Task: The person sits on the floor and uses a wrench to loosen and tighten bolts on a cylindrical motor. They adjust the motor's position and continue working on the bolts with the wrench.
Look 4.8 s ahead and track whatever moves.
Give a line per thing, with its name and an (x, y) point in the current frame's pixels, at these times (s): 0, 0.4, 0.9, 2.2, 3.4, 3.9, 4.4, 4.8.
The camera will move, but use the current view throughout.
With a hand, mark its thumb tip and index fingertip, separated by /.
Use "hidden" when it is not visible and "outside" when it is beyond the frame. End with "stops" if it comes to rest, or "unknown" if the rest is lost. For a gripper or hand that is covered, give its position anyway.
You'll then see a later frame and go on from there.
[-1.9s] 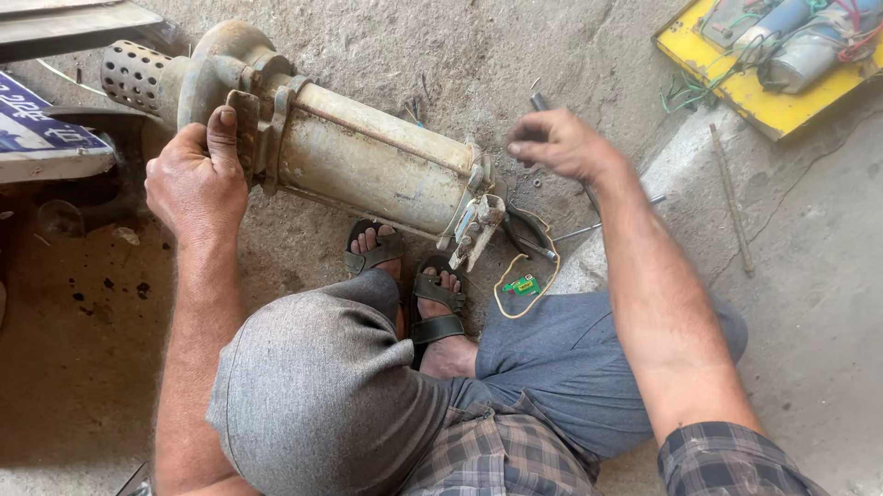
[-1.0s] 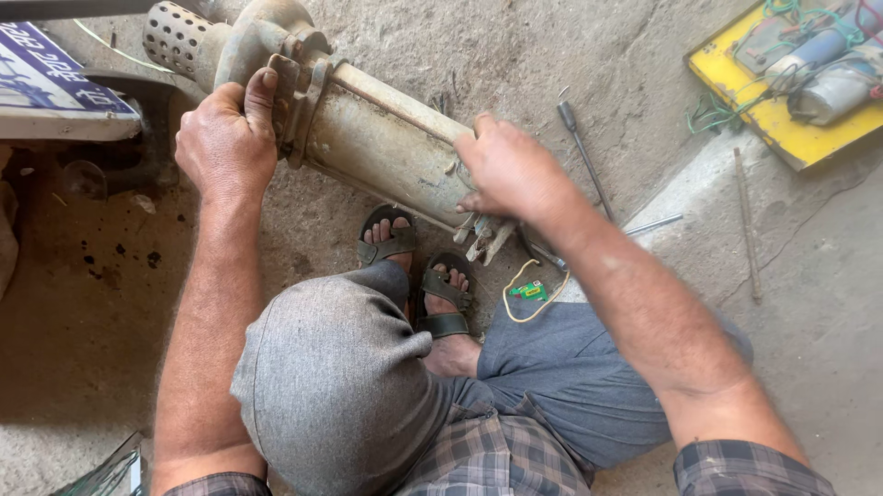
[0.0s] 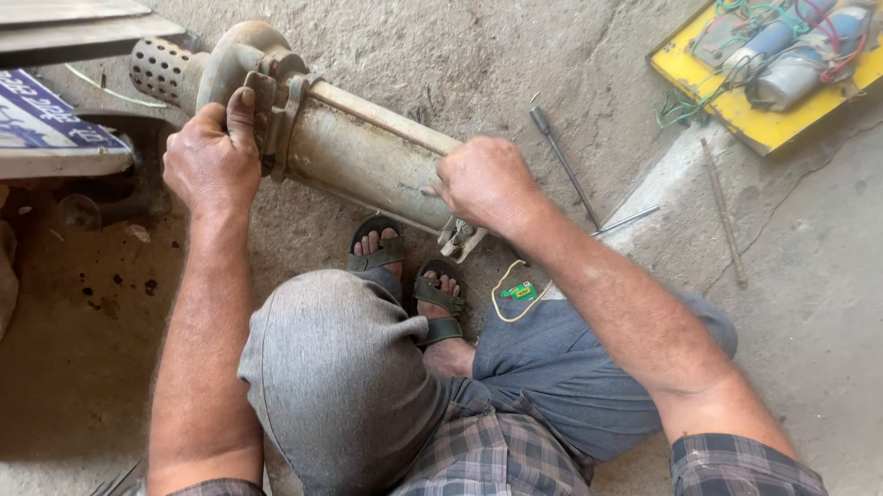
cylindrical pump motor: (338, 138) (342, 136) (352, 154) (360, 118) (363, 28) (372, 8) outside outside
left hand: (251, 91)/(239, 143) (259, 94)/(250, 143) (263, 133)/(254, 172) (293, 50)/(265, 101) unknown
right hand: (438, 192)/(464, 189) (522, 194)/(522, 201) (411, 287)/(419, 283) (673, 118)/(682, 113) (510, 61)/(524, 67) (547, 13)/(551, 6) (513, 124)/(523, 119) (516, 101)/(528, 100)

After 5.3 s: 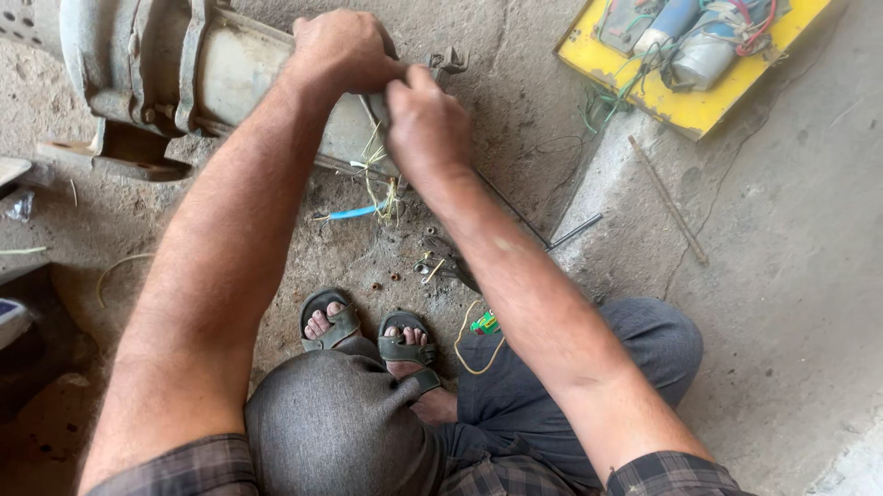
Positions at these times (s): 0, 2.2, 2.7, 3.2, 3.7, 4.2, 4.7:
cylindrical pump motor: (241, 76) hidden (272, 121) (272, 121) (264, 87) (248, 82) (243, 98)
T-handle socket wrench: (506, 204) (506, 204) (506, 204) (516, 230) (505, 237) (528, 231) (515, 230)
black-handled pliers: (450, 259) (465, 276) (474, 271) stops
right hand: (405, 104)/(400, 107) (464, 288)/(466, 266) (474, 262)/(483, 242) (515, 247)/(540, 221) (517, 256)/(525, 253) (531, 267)/(538, 254) (519, 262)/(528, 244)

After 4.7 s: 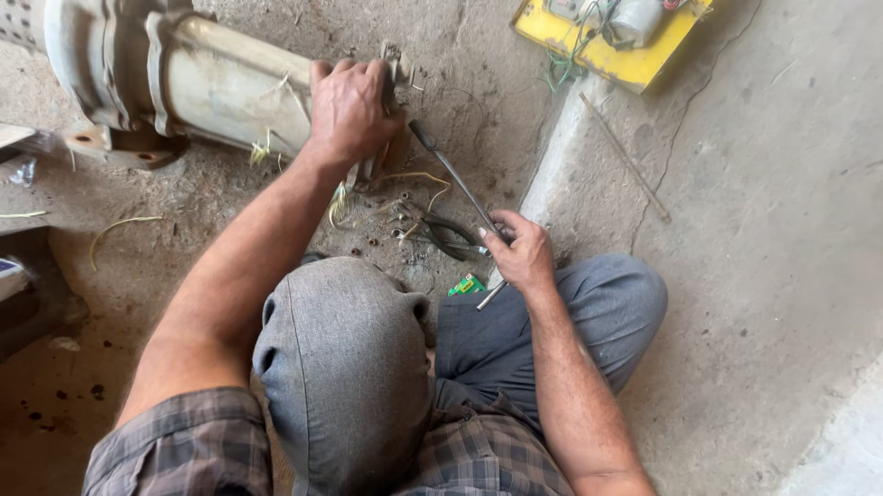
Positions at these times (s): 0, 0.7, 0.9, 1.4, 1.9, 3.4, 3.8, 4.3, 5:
cylindrical pump motor: (218, 80) (228, 86) (227, 86) (218, 80) (226, 58) (242, 74) stops
T-handle socket wrench: (462, 186) (457, 166) (459, 154) (467, 148) (481, 132) (486, 138) (494, 137) (495, 126) (503, 126)
left hand: (403, 120)/(384, 85) (405, 152)/(391, 89) (407, 152)/(390, 87) (404, 145)/(388, 91) (400, 126)/(395, 62) (362, 224)/(379, 168) (352, 227)/(373, 172) (471, 244)/(495, 212) (418, 170)/(442, 122)
right hand: (483, 232)/(493, 215) (493, 206)/(490, 193) (494, 181)/(494, 171) (553, 132)/(554, 132) (521, 140)/(547, 141) (527, 137)/(550, 135) (536, 131)/(548, 133) (536, 121)/(560, 125) (538, 118)/(554, 124)

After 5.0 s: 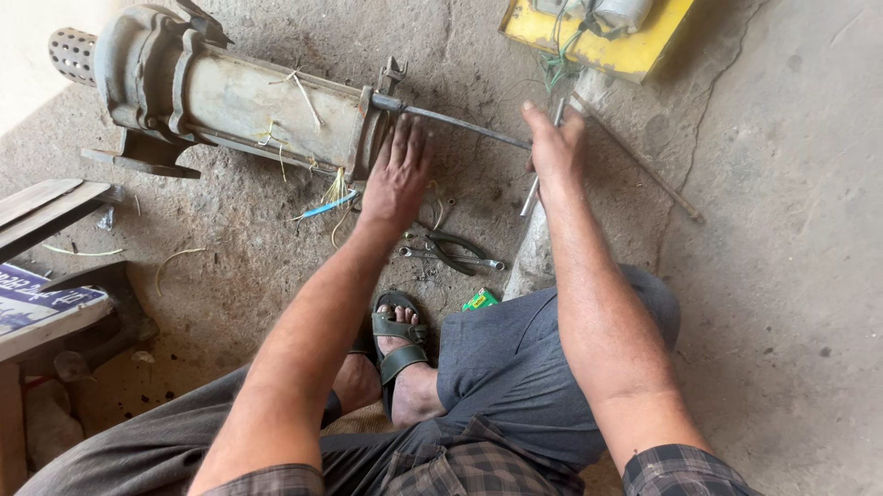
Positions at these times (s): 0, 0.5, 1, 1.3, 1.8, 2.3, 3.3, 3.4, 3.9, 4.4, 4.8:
cylindrical pump motor: (237, 99) (237, 99) (237, 99) (237, 99) (237, 99) (237, 99) (237, 99) (237, 99) (237, 99) (248, 123) (241, 111)
T-handle socket wrench: (465, 125) (464, 130) (458, 135) (457, 131) (464, 134) (476, 132) (466, 129) (472, 125) (467, 150) (473, 145) (473, 166)
left hand: (417, 176)/(435, 127) (495, 138)/(474, 149) (495, 159)/(482, 135) (488, 165)/(479, 133) (559, 80)/(542, 98) (605, 80)/(584, 87) (538, 174)/(532, 160) (481, 189)/(482, 190) (401, 183)/(422, 159) (411, 166)/(421, 176) (414, 177)/(413, 197)
right hand: (527, 111)/(556, 115) (516, 124)/(552, 125) (510, 128)/(536, 126) (506, 125)/(530, 129) (532, 134)/(556, 118) (566, 129)/(566, 122) (526, 158)/(528, 143) (521, 156)/(524, 141) (514, 189)/(514, 176) (513, 202)/(510, 181) (511, 235)/(504, 205)

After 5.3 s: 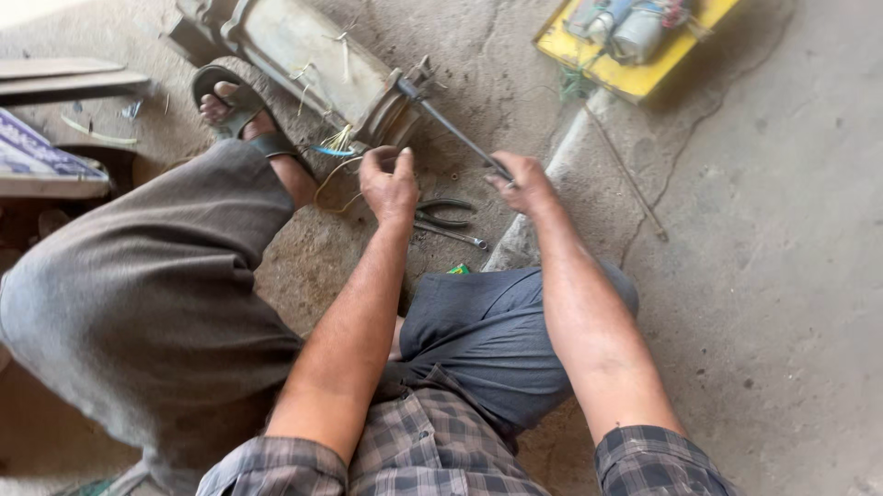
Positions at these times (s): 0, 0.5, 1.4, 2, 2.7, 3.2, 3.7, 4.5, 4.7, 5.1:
T-handle socket wrench: (455, 132) (447, 130) (473, 154) (481, 157) (462, 154) (465, 151) (473, 145) (476, 146) (478, 143) (481, 152)
left hand: (411, 155)/(398, 156) (499, 155)/(478, 159) (524, 211)/(522, 214) (505, 229)/(510, 217) (526, 207)/(519, 206) (522, 183)/(526, 192) (538, 182)/(524, 180) (503, 151)/(517, 171) (498, 149)/(513, 166) (498, 152)/(510, 167)
right hand: (487, 174)/(488, 170) (495, 173)/(496, 166) (536, 134)/(538, 150) (590, 133)/(565, 150) (497, 186)/(500, 182) (541, 171)/(533, 190) (551, 107)/(606, 78) (503, 212)/(517, 196) (521, 204)/(525, 181) (555, 176)/(544, 161)

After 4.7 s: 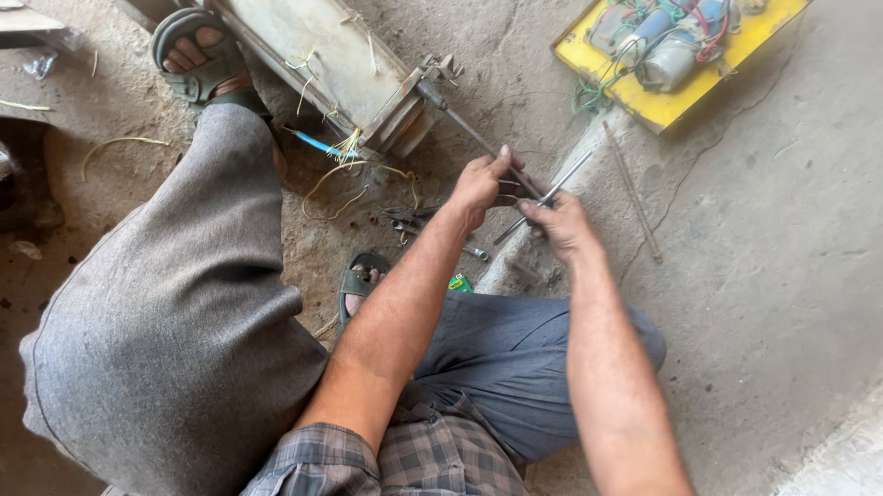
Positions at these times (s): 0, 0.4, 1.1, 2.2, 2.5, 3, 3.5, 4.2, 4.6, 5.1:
T-handle socket wrench: (480, 141) (482, 150) (472, 130) (459, 115) (457, 116) (462, 120) (472, 138) (476, 131) (470, 149) (464, 142)
left hand: (503, 151)/(515, 171) (499, 152)/(507, 169) (379, 40)/(380, 30) (389, 50)/(383, 35) (391, 52)/(381, 34) (403, 63)/(394, 46) (437, 102)/(431, 76) (433, 104)/(425, 68) (466, 193)/(456, 182) (457, 224)/(461, 215)
right hand: (520, 210)/(521, 186) (558, 187)/(548, 170) (496, 156)/(506, 157) (431, 93)/(439, 105) (426, 88)/(439, 117) (444, 84)/(449, 88) (513, 201)/(519, 176) (534, 159)/(533, 171) (511, 182)/(509, 182) (486, 185)/(494, 192)

